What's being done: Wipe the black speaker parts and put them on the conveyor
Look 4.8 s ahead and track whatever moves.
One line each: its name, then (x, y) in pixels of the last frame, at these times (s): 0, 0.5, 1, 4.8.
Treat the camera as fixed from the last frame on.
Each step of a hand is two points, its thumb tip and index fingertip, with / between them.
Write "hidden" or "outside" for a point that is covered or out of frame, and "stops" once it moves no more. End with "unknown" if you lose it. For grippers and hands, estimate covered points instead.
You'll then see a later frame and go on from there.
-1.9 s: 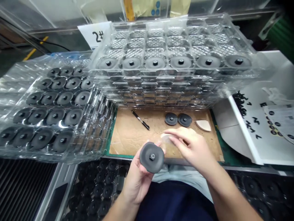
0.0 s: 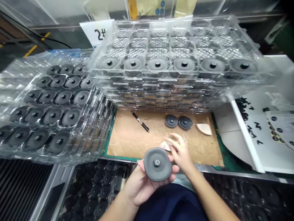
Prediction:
black speaker part: (158, 164) (182, 160) (188, 177) hidden
left hand: (142, 160)/(164, 155) (183, 174)/(164, 133) (195, 196)/(170, 137) unknown
right hand: (171, 143)/(165, 139) (196, 155)/(193, 152) (197, 184)/(191, 175) unknown

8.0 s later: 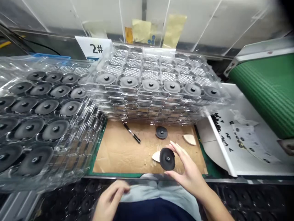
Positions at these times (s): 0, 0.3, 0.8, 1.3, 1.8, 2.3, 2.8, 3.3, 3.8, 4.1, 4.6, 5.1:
black speaker part: (167, 159) (153, 182) (133, 170) (131, 172) (151, 182) (170, 198) (164, 175) (155, 165) (152, 191) (142, 191) (147, 185) (152, 181)
white wedge-shaped sponge: (156, 157) (156, 157) (157, 160) (135, 186) (166, 178) (154, 176) (174, 165) (145, 180) (150, 167) (166, 178) (162, 170) (158, 159)
right hand: (167, 169)/(172, 143) (155, 198)/(155, 160) (158, 160)/(157, 156) (133, 180)/(123, 175) (166, 183)/(156, 175) (173, 180)/(155, 181) (173, 167)/(167, 161) (160, 184)/(147, 176) (159, 173)/(146, 175) (167, 175)/(161, 168) (149, 189)/(136, 190) (165, 163)/(153, 163)

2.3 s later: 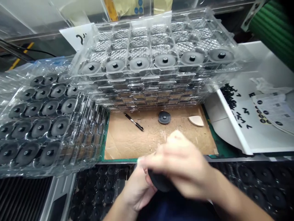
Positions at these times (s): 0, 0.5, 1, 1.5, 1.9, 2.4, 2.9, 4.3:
black speaker part: (160, 180) (156, 159) (146, 150) (143, 174) (134, 174) (140, 169) (145, 165) (133, 167)
white wedge-shaped sponge: (142, 161) (175, 148) (132, 166) (135, 154) (165, 161) (159, 155) (149, 145) (146, 138)
left hand: (155, 176)/(165, 155) (145, 165)/(157, 145) (141, 174)/(148, 146) (131, 182)/(149, 158) (119, 182)/(141, 154) unknown
right hand: (161, 164)/(144, 165) (174, 150)/(168, 145) (149, 168)/(135, 161) (147, 158)/(135, 160) (168, 159)/(163, 152) (137, 174)/(128, 174) (157, 148)/(146, 148) (153, 137)/(144, 134)

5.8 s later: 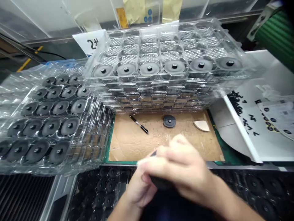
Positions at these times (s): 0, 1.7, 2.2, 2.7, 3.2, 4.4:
black speaker part: (161, 180) hidden (132, 171) (155, 167) (169, 178) (153, 169)
white wedge-shaped sponge: (142, 163) (134, 177) (160, 146) (162, 144) stops
right hand: (164, 162)/(150, 163) (144, 172)/(133, 173) (161, 144)/(157, 139) (174, 160)/(169, 156) (179, 187)/(172, 176) unknown

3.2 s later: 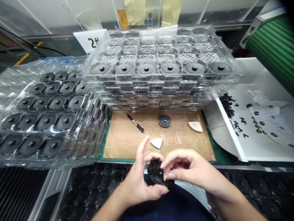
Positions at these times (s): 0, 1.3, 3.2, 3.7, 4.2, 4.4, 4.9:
black speaker part: (159, 173) (150, 160) hidden hidden hidden (80, 65) (80, 65)
black speaker part: hidden hidden outside outside (277, 90) (167, 164) (154, 161)
left hand: (167, 195)/(147, 137) (131, 170)/(139, 173) unknown

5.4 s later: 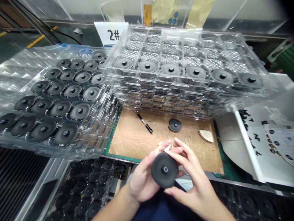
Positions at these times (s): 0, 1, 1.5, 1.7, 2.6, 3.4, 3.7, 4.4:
black speaker part: (165, 170) (132, 155) (141, 160) (160, 169) (177, 170) (155, 162) (147, 159) hidden
white wedge-shaped sponge: (166, 147) (166, 147) (163, 153) (158, 156) (194, 172) (173, 170) (168, 169) (151, 162)
left hand: (155, 151)/(169, 144) (119, 162)/(130, 142) (131, 168)/(137, 144) (156, 169)/(158, 148) (182, 179)/(178, 153) unknown
right hand: (165, 186)/(168, 155) (166, 149)/(165, 142) (163, 152)/(160, 148) (170, 166)/(161, 151) (197, 178)/(183, 169) (162, 163)/(148, 159) (168, 162)/(163, 157) (167, 174)/(152, 164)

